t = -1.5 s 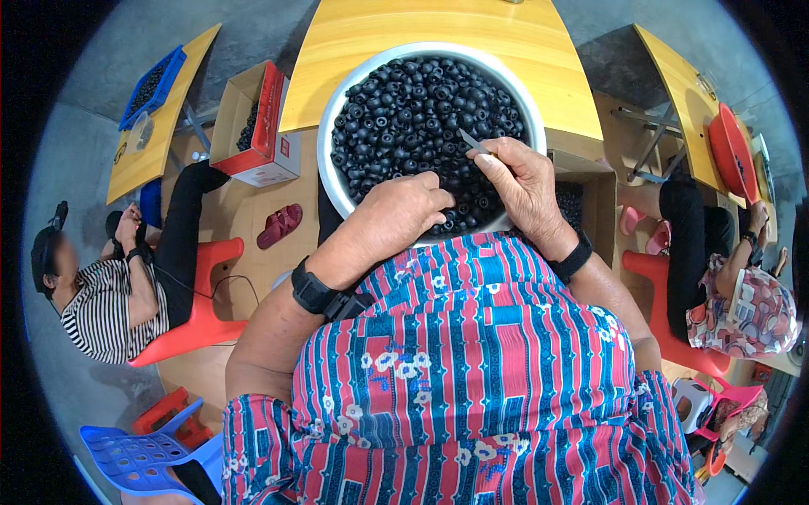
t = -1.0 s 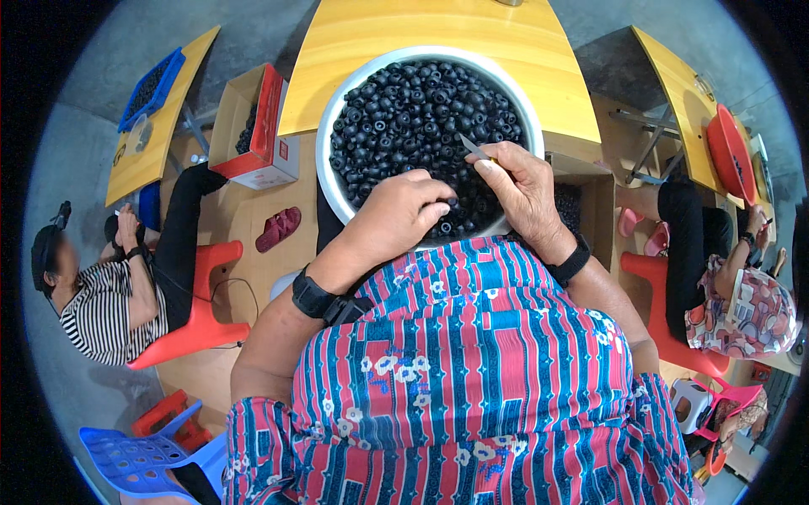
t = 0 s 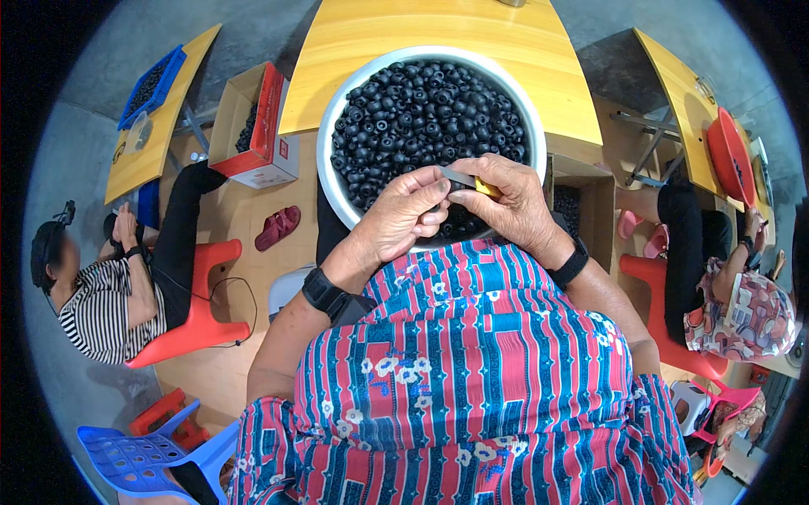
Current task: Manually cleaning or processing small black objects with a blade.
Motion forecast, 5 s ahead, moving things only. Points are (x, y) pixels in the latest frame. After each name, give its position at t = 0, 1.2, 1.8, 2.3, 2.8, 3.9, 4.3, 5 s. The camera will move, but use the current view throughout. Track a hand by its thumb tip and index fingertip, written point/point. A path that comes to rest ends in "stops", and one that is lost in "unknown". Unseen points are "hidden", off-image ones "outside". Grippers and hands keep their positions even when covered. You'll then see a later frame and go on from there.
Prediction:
small knife with yellow handle: (473, 183) (459, 187) (470, 158) (463, 191) (459, 206) (468, 173) hidden hidden
small black bead: (455, 184) (443, 177) (437, 179) (438, 175) (431, 169) (444, 186) (494, 172) hidden
small black bead: hidden (425, 204) (422, 204) (422, 202) (417, 201) (426, 210) (463, 189) hidden
left hand: (442, 181)/(451, 186) (430, 175)/(445, 180) (428, 177)/(443, 182) (425, 177)/(442, 169) (418, 167)/(434, 170) (430, 178)/(446, 179) (490, 161)/(493, 177) (629, 159)/(619, 150)
right hand: (459, 196)/(456, 171) (459, 197)/(464, 184) (473, 171)/(474, 167) (454, 206)/(442, 165) (454, 219)/(439, 184) (463, 188)/(469, 173) (448, 180)/(459, 178) (424, 182)/(416, 149)

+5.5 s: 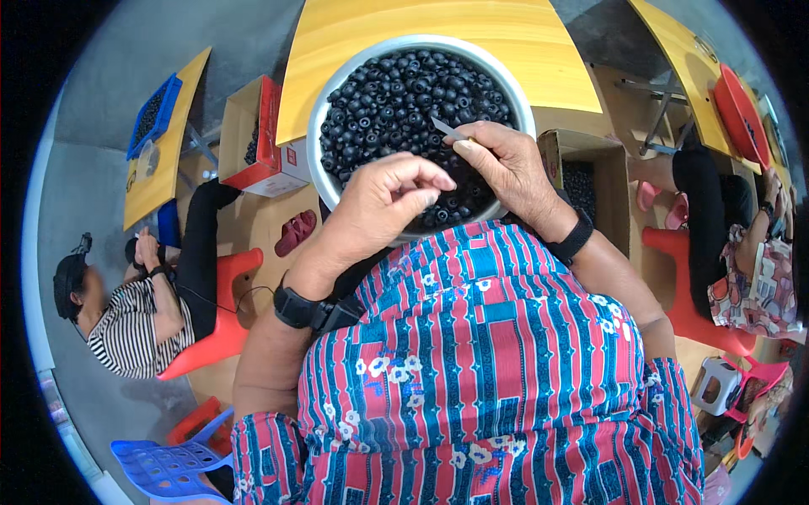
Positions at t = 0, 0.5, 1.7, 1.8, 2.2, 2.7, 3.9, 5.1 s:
small knife with yellow handle: (458, 135) (464, 136) (468, 143) (465, 145) (452, 172) (450, 178) (450, 179) (454, 161)
left hand: (433, 195)/(447, 185) (454, 220)/(479, 201) (421, 169)/(430, 153) (416, 167)/(427, 157) (403, 158)/(426, 160) (404, 157)/(429, 167) (405, 157)/(431, 176) (421, 161)/(447, 166)
right hand: (460, 146)/(457, 142) (467, 147)/(462, 140) (467, 155)/(462, 147) (466, 157)/(462, 148) (455, 184)/(456, 169) (450, 191)/(455, 176) (449, 193)/(458, 179) (440, 185)/(438, 162)

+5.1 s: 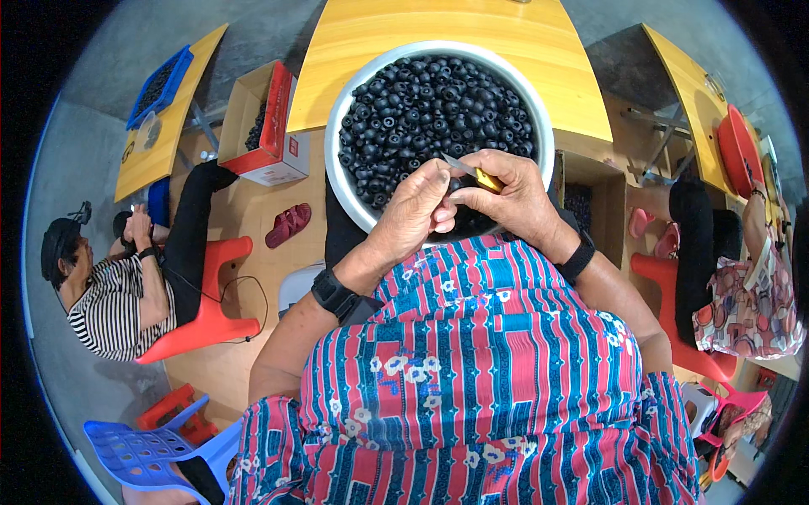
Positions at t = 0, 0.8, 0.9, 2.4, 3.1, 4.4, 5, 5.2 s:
small knife with yellow handle: (473, 172) (469, 179) (470, 182) (467, 188) (484, 172) (487, 176) (481, 179) (481, 182)
left hand: (440, 168)/(463, 175) (430, 168)/(448, 177) (430, 168)/(448, 178) (440, 177)/(456, 187) (447, 181)/(455, 189) (456, 186)/(462, 194) (441, 174)/(455, 183) (441, 175)/(453, 180)
right hand: (456, 193)/(456, 170) (474, 189)/(477, 176) (472, 191)/(477, 180) (468, 193)/(476, 188) (467, 188)/(467, 167) (471, 189)/(466, 178) (470, 193)/(459, 167) (469, 193)/(458, 169)

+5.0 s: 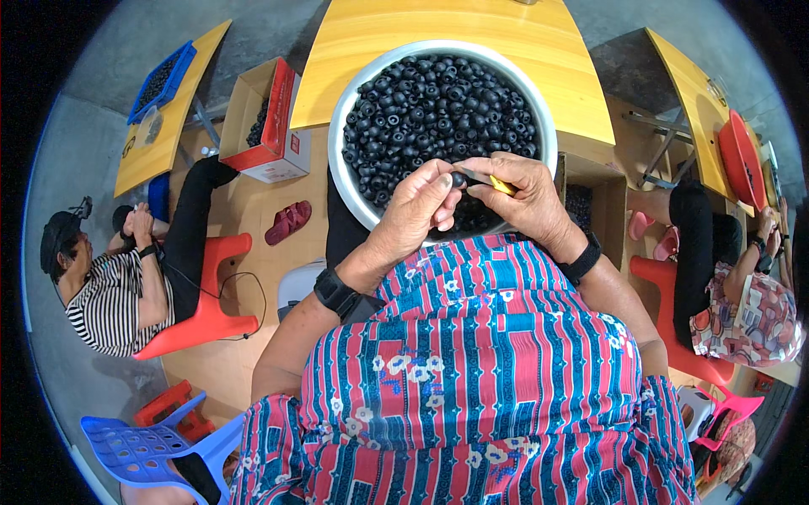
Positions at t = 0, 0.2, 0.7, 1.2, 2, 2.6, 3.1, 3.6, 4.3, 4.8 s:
small knife with yellow handle: (487, 179) (487, 182) (478, 196) (474, 189) (475, 187) (482, 165) (482, 164) (476, 184) (475, 192) (475, 192)
right hand: (475, 192)/(465, 166) (474, 193)/(464, 168) (473, 201)/(458, 171) (472, 201)/(471, 181) (474, 197)/(474, 180) (486, 175)/(486, 172) (486, 174)/(486, 172) (479, 190)/(478, 182) (475, 202)/(476, 189) (475, 203)/(476, 187)

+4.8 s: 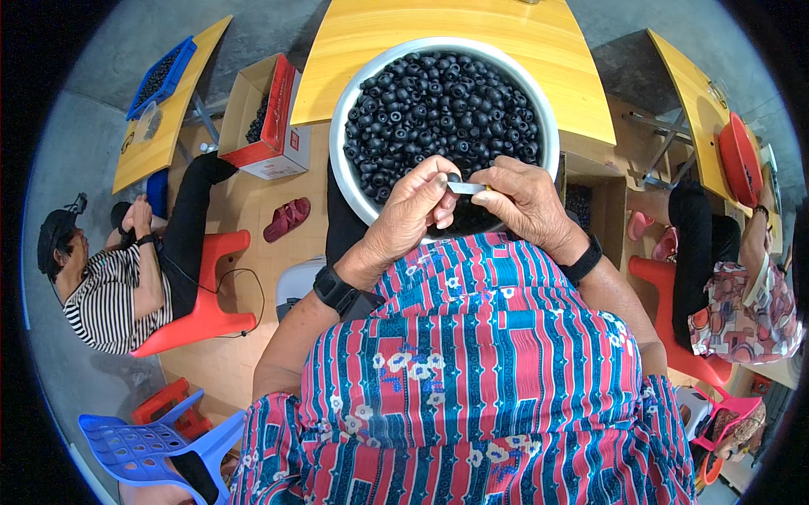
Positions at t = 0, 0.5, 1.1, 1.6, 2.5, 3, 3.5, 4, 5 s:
small knife with yellow handle: (478, 189) (479, 188) (482, 164) (491, 174) (493, 178) (484, 181) (531, 158) (536, 153) (491, 174)
small black bead: (453, 181) (453, 180) (451, 178) (462, 184) (458, 179) (458, 169) (421, 151) hidden hidden
left hand: (443, 172)/(459, 183) (444, 173)/(460, 183) (445, 170)/(456, 184) (454, 177)/(467, 182) (448, 172)/(464, 182) (445, 170)/(459, 168) (410, 155)/(428, 151) (443, 194)/(455, 174) (449, 175)/(461, 171)
right hand: (477, 200)/(479, 184) (478, 198)/(479, 183) (484, 175)/(486, 169) (472, 193)/(469, 170) (471, 188)/(467, 166) (475, 181)/(463, 159) (501, 156)/(500, 147) (507, 151)/(505, 142) (476, 187)/(473, 164)

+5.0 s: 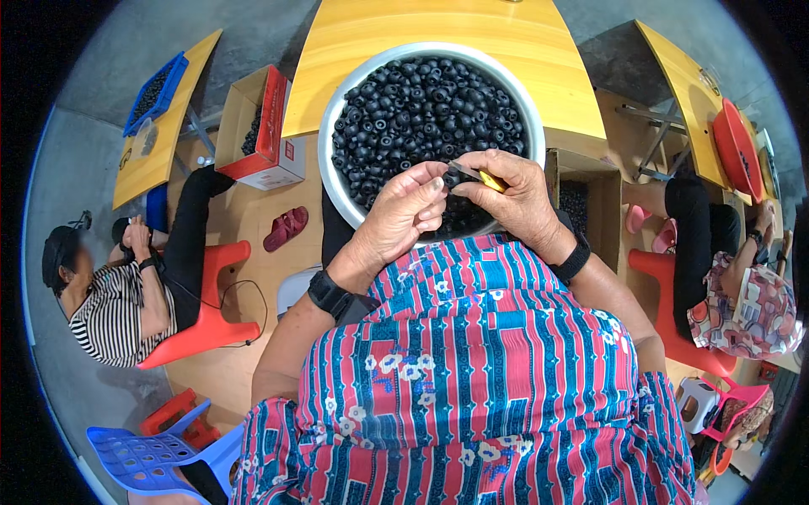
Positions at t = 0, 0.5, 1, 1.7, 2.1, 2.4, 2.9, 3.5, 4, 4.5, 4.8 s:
small knife with yellow handle: (478, 175) (471, 180) (469, 177) (466, 177) (468, 177) (467, 175) (456, 188) (456, 188) (469, 176) (451, 196) (454, 193)
small black bead: (451, 179) (447, 178) (445, 179) (446, 181) (450, 179) (438, 178) (440, 179) (441, 178) (436, 177) stops
left hand: (436, 179)/(448, 174) (435, 180)/(446, 178) (433, 181)/(446, 180) (442, 189)/(454, 180) (439, 180)/(449, 181) (427, 174)/(444, 179) (429, 177)/(444, 184) (430, 179)/(446, 185) (426, 173)/(442, 183) stops
right hand: (463, 190)/(459, 167) (459, 189)/(452, 169) (457, 188)/(453, 176) (456, 189)/(449, 170) (457, 189)/(449, 169) (465, 187)/(465, 172) (454, 198)/(465, 187) (455, 196)/(463, 186) (457, 189)/(451, 161) (456, 205)/(436, 168) (456, 203)/(441, 167)

